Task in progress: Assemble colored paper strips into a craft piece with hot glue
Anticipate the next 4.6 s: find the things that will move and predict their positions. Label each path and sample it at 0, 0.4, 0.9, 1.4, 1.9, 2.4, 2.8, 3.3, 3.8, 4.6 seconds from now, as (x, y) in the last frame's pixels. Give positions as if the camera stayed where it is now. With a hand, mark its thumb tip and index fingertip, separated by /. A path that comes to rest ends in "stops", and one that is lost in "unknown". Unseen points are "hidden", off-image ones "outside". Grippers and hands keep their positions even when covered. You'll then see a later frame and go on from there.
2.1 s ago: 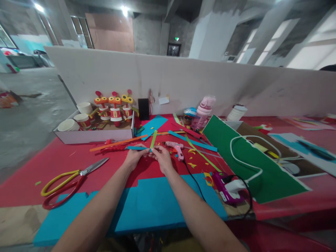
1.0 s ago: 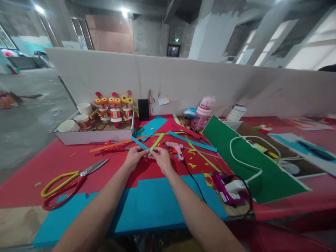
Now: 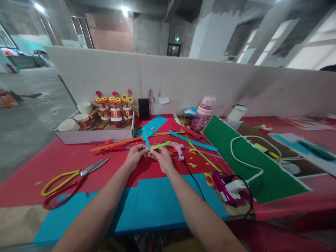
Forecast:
left hand: (150, 149)/(149, 151) (152, 150)/(151, 149) (149, 147)/(147, 149) (150, 148)/(150, 149) (151, 149)/(150, 150) (148, 147)/(149, 150) (150, 150)/(149, 150) (150, 151)/(149, 151) (151, 151)/(152, 149) (143, 145)/(142, 147)

